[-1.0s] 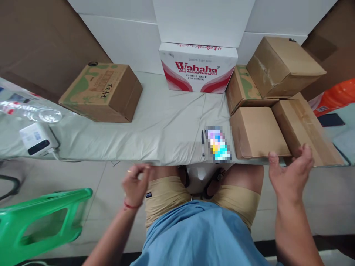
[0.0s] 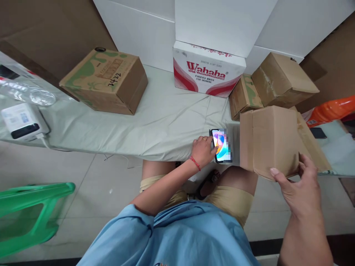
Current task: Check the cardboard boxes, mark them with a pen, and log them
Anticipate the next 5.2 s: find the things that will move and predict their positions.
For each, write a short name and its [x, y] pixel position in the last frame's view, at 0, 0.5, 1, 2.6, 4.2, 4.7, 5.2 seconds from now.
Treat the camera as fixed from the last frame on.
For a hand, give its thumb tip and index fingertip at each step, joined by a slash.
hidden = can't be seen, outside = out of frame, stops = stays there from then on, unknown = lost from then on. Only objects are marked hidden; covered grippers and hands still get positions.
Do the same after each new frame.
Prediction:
larger plain cardboard box: [270, 142] [280, 138] [192, 137] hidden [209, 169] [213, 159] [220, 164]
black smartphone: [221, 146] [225, 145] [229, 144] [246, 147] stops
pen with black grip: [211, 137] [214, 136] hidden [236, 137] [238, 142] stops
left hand: [215, 146]/[214, 140] [226, 150]/[228, 144] [154, 153]/[160, 144] unknown
right hand: [269, 167]/[300, 154] [281, 171]/[310, 153] [191, 165]/[213, 138] [231, 144]/[235, 135] [235, 209]/[240, 189] [240, 188]/[250, 169] [231, 169]/[234, 150]

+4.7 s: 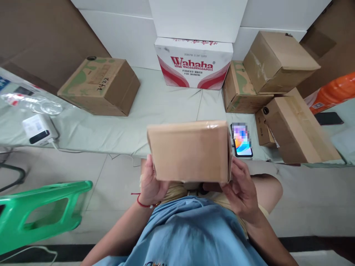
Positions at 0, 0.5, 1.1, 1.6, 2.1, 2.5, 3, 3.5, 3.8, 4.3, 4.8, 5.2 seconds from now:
larger plain cardboard box: [190, 152] [201, 157] [202, 145] [200, 159] [167, 158] [167, 158] [165, 160] [184, 140] [181, 124] [168, 120] stops
pen with black grip: [227, 134] [227, 134] [227, 134] [227, 134] [227, 134] [227, 134] [218, 133] [245, 138] [249, 140] [237, 119] [192, 83] [192, 84]
left hand: [153, 157]/[175, 153] [184, 156]/[187, 143] [165, 146]/[181, 141] [181, 165]/[182, 148] [164, 188]/[163, 164] [138, 153]/[159, 150] [137, 160]/[170, 155] [163, 148]/[185, 147] [168, 150]/[176, 159] [195, 150]/[197, 129] [190, 145]/[197, 129] [187, 141]/[190, 127]
right hand: [223, 181]/[227, 160] [216, 162]/[219, 142] [216, 143]/[222, 134] [218, 159]/[221, 145] [203, 190]/[203, 166] [228, 138]/[228, 132] [219, 138]/[218, 129] [244, 139]/[246, 126] [248, 125]/[245, 131] [221, 117]/[223, 115] [180, 93]/[180, 97] [181, 93]/[182, 97]

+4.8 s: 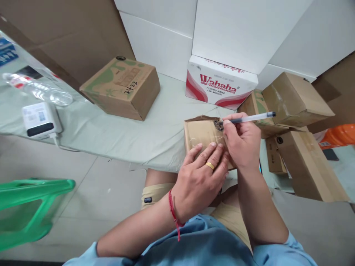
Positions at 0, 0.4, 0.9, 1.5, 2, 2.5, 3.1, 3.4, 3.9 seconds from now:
larger plain cardboard box: [206, 143] [201, 140] [203, 142] [210, 144] [213, 146] [214, 148] [206, 150] [202, 152] [161, 162]
black smartphone: [252, 162] [252, 162] [252, 162] [253, 162] [251, 165] [259, 159] [233, 155] [242, 159] [253, 163]
pen with black grip: [248, 118] [244, 117] [279, 130] [233, 153] stops
left hand: [226, 172]/[235, 157] [224, 168]/[229, 154] [224, 168]/[228, 156] [225, 172]/[229, 159] [225, 172]/[230, 160] [226, 173]/[229, 160] [220, 173]/[233, 163] [208, 177]/[223, 163] [123, 180]/[135, 164]
right hand: [226, 120]/[223, 124] [224, 119]/[221, 122] [256, 122]/[252, 126] [248, 164]/[262, 167] [245, 169]/[259, 168] [246, 166]/[263, 155] [212, 170]/[247, 149] [221, 174]/[258, 154] [244, 168]/[260, 164]

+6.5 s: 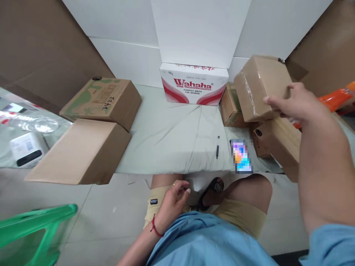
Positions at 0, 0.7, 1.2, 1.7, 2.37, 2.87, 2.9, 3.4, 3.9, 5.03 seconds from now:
smaller taped cardboard box: [263, 88] [190, 158] [174, 154] [169, 150] [185, 167] [186, 172] [185, 175] [170, 165] [188, 157] [170, 140]
left hand: [191, 189]/[190, 186] [175, 180]/[174, 164] [152, 177]/[152, 168] [146, 168]/[149, 169] [169, 199]/[170, 178] [166, 194]/[172, 182] [165, 192]/[172, 183] [168, 185]/[173, 180] [163, 160]/[171, 175] [131, 140]/[157, 151]
right hand: [263, 98]/[288, 90] [209, 176]/[198, 168] [188, 206]/[179, 181] [190, 195]/[190, 170] [216, 183]/[213, 165] [218, 195]/[216, 175] [218, 198]/[216, 177] [192, 213]/[195, 175] [205, 178]/[211, 151] [196, 152]/[186, 144]

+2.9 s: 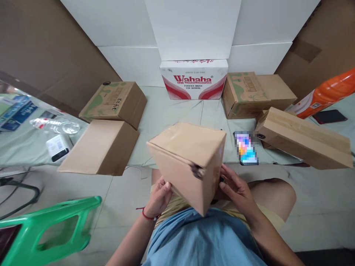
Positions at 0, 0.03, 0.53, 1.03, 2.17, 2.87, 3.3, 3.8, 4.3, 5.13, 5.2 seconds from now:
smaller taped cardboard box: [189, 164] [188, 166] [173, 158] [187, 148] [168, 132] [187, 154] [182, 185] [188, 156] [186, 155] [190, 157] [191, 157]
pen with black grip: [217, 138] [217, 138] [217, 138] [217, 138] [217, 138] [217, 138] [217, 138] [217, 138] [217, 135] [209, 125] [209, 125]
left hand: [170, 183]/[176, 174] [169, 181]/[176, 174] [172, 176]/[177, 172] [162, 150]/[173, 165] [132, 132]/[159, 143] [163, 150]/[165, 139] [153, 207]/[162, 173] [173, 185]/[169, 165] [194, 176]/[195, 162] [211, 185]/[209, 154] [211, 186]/[209, 154]
right hand: [220, 184]/[217, 165] [219, 186]/[217, 166] [193, 199]/[194, 164] [204, 167]/[210, 141] [192, 141]/[185, 135] [215, 149]/[207, 143] [219, 195]/[212, 182] [217, 166]/[211, 158] [219, 142]/[222, 144] [203, 123]/[203, 126] [203, 124]/[203, 126]

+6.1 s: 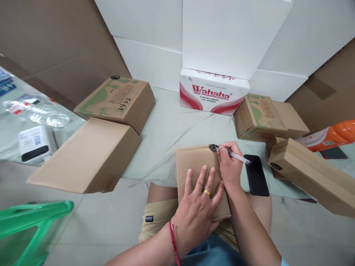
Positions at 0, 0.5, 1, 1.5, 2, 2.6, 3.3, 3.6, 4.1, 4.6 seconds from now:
black smartphone: [257, 175] [257, 175] [257, 175] [257, 175] [257, 175] [257, 175] [255, 170] [255, 170] [255, 179] [230, 169]
pen with black grip: [234, 155] [233, 156] [235, 157] [238, 161] [237, 160] [247, 167] [229, 161] stops
left hand: [223, 220]/[224, 183] [222, 221]/[224, 184] [223, 222]/[224, 185] [221, 222]/[225, 185] [220, 223]/[225, 185] [221, 222]/[225, 185] [206, 220]/[217, 190] [203, 211]/[214, 193] [203, 211]/[214, 193] [174, 210]/[163, 192]
right hand: [221, 146]/[220, 149] [220, 149]/[219, 153] [224, 150]/[223, 156] [227, 152]/[225, 158] [227, 150]/[224, 153] [237, 153]/[234, 154] [246, 176]/[263, 170] [246, 177]/[263, 177] [246, 184]/[259, 179] [217, 180]/[238, 163]

